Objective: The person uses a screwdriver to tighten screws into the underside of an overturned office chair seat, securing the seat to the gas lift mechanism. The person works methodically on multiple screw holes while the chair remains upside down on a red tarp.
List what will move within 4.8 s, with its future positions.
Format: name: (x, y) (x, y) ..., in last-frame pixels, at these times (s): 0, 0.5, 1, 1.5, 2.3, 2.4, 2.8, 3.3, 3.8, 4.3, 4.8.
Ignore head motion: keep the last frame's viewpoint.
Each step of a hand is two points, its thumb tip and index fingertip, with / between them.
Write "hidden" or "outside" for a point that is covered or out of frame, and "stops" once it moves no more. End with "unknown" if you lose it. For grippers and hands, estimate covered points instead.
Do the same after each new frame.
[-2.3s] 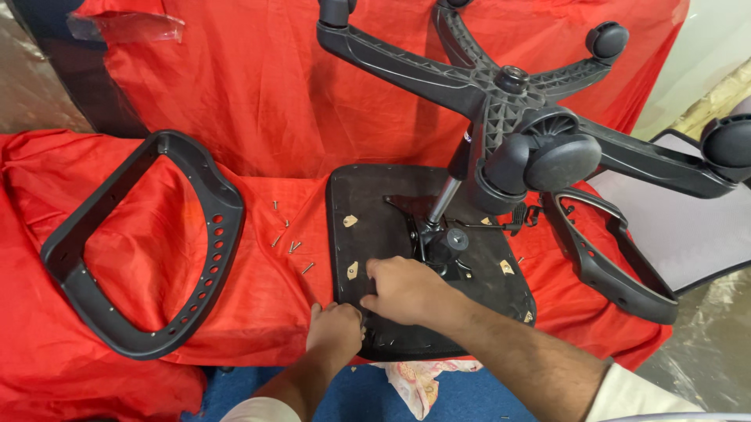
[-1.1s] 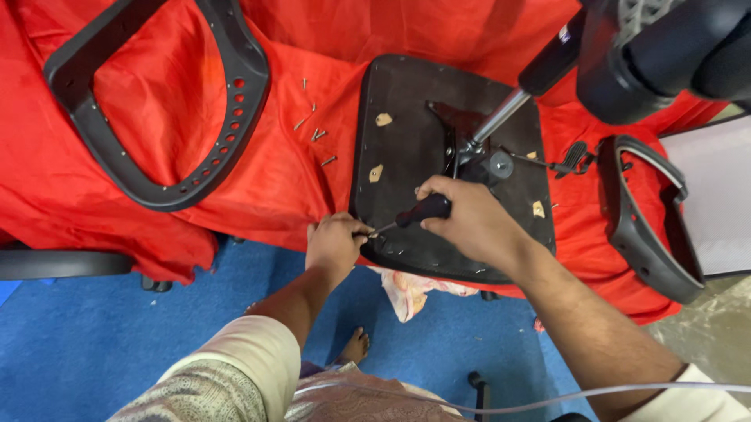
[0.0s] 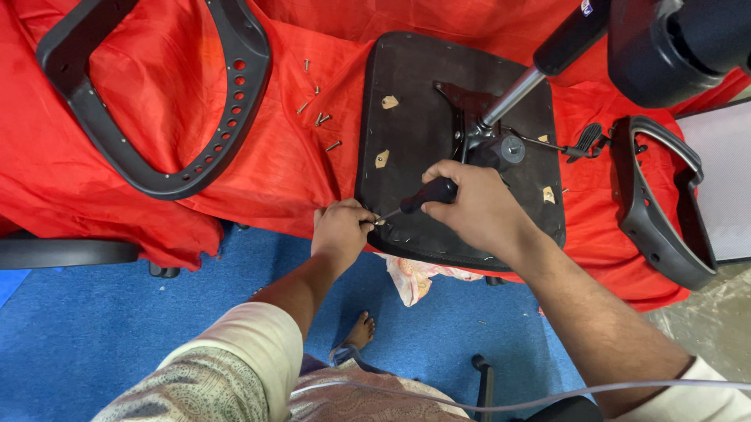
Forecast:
black-handled screwdriver: (422, 197) (415, 204) (409, 206) (399, 210) (401, 207) (400, 207) (400, 207) (393, 206) stops
small metal screw: (377, 223) (378, 226) (374, 235) (372, 236) (372, 236) (372, 236) (372, 238) (371, 240) (370, 239) hidden hidden
left hand: (371, 225)/(377, 219) (376, 228)/(372, 226) (370, 232)/(368, 233) (367, 234)/(366, 237) (369, 235)/(369, 236) (369, 236)/(368, 236) (367, 237)/(369, 238) (366, 240)/(367, 239) (366, 240)/(366, 240) (372, 241)/(364, 237) (374, 243)/(365, 240)
right hand: (428, 209)/(427, 185) (402, 212)/(423, 190) (402, 214)/(417, 197) (397, 226)/(407, 216) (399, 228)/(395, 199) (399, 226)/(393, 198) (397, 224)/(396, 201) (390, 221)/(398, 204) (387, 221)/(394, 204) (395, 219)/(388, 182) (393, 221)/(391, 195)

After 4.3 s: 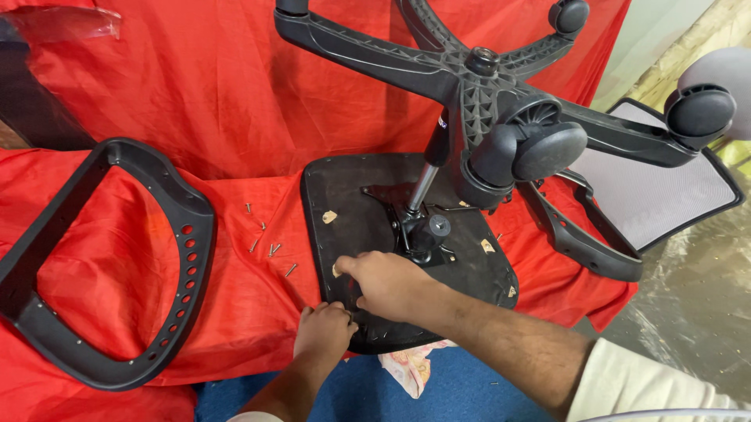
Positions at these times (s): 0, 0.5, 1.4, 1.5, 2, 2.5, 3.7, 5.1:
right hand: (362, 305)/(344, 276) (361, 307)/(351, 285) (363, 313)/(358, 292) (360, 317)/(357, 300) (367, 316)/(353, 293) (364, 315)/(363, 301) (368, 309)/(362, 292) (376, 299)/(358, 269)

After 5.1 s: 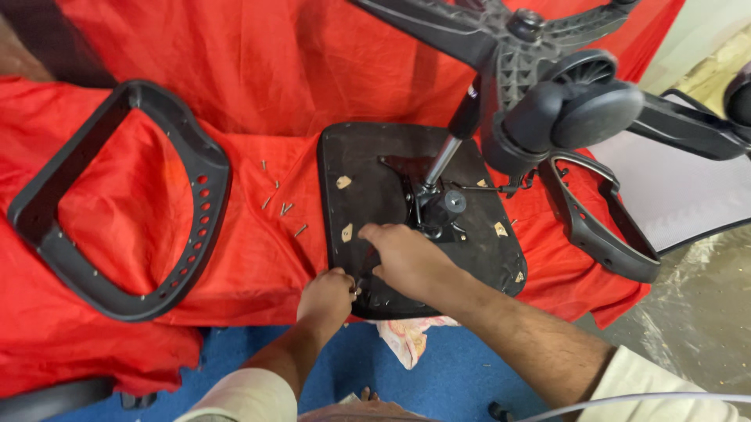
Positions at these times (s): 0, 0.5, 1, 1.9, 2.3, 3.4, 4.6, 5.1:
black-handled screwdriver: (368, 259) (380, 257) (373, 256) (373, 262) (374, 270) (369, 277) hidden hidden
right hand: (380, 271)/(365, 239) (394, 262)/(378, 244) (383, 261)/(368, 238) (378, 270)/(378, 249) (381, 281)/(379, 261) (375, 284)/(388, 276) (374, 281)/(382, 272) (373, 276)/(395, 270)

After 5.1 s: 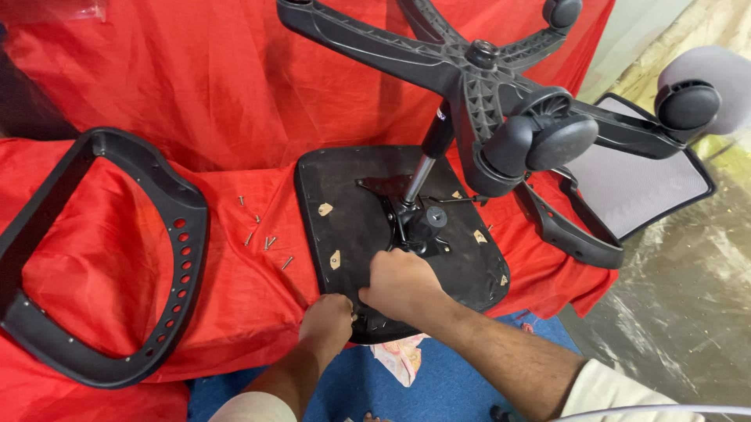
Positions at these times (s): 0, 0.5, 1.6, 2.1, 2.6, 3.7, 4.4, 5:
black-handled screwdriver: hidden hidden (387, 261) (381, 236) (375, 231) (375, 222) (359, 218) (358, 217)
small metal screw: (286, 263) (286, 263) (286, 263) (286, 263) hidden (336, 247) (335, 253) (335, 256)
left hand: (350, 314)/(348, 318) (349, 311)/(350, 316) (298, 326)/(296, 327) (278, 270)/(277, 269) (285, 264)/(286, 262) (336, 252)/(334, 247) (336, 256)/(338, 256) (336, 260)/(337, 256)
right hand: (365, 294)/(385, 285) (367, 302)/(379, 290) (395, 267)/(409, 256) (379, 234)/(396, 225) (373, 224)/(386, 217) (371, 217)/(383, 207) (361, 219)/(373, 197) (361, 217)/(371, 197)

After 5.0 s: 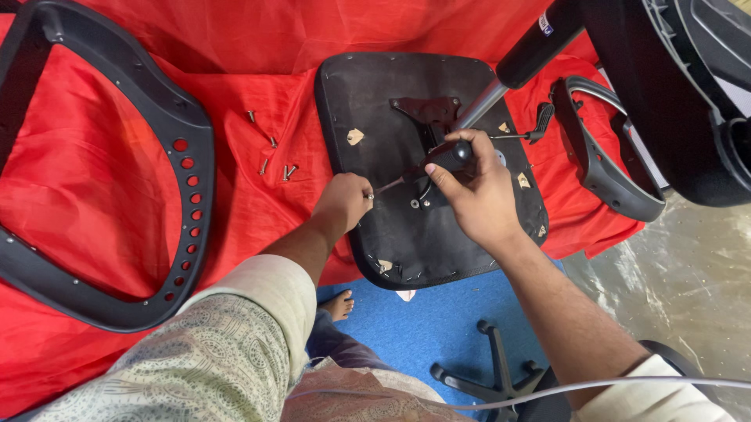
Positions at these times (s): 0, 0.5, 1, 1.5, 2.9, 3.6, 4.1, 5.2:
black-handled screwdriver: (427, 166) (425, 163) (423, 161) (419, 160) (418, 159) (411, 161) (412, 159) (408, 151)
right hand: (431, 168)/(446, 143) (427, 168)/(441, 140) (424, 165)/(436, 136) (424, 161)/(435, 130) (420, 160)/(430, 129) (413, 160)/(431, 135) (403, 151)/(424, 136) (398, 140)/(414, 126)

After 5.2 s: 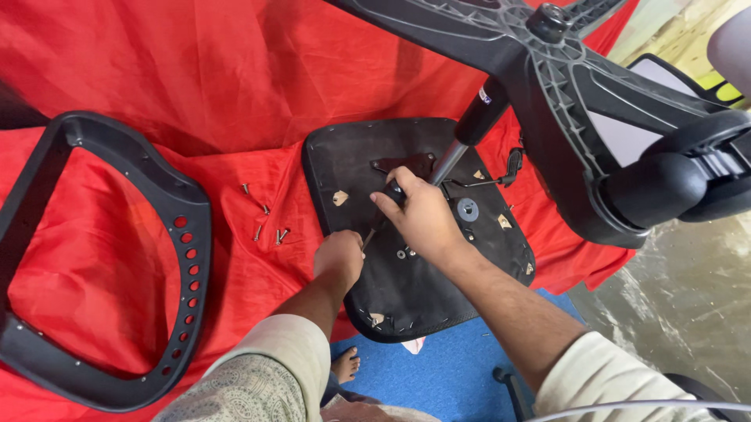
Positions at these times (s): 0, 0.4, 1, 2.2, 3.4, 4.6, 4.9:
black-handled screwdriver: (387, 207) (386, 209) (383, 215) (377, 215) (381, 213) (396, 222) (395, 237)
left hand: (359, 252)/(359, 252) (357, 253)/(359, 255) (365, 257)/(362, 254) (361, 257)/(365, 251) (363, 263)/(362, 257) (375, 266)/(367, 261) (364, 256)/(365, 258)
right hand: (377, 199)/(390, 185) (388, 211)/(392, 181) (373, 205)/(380, 186) (375, 203)/(383, 189) (376, 201)/(380, 172) (390, 208)/(390, 182) (390, 226)/(400, 216)

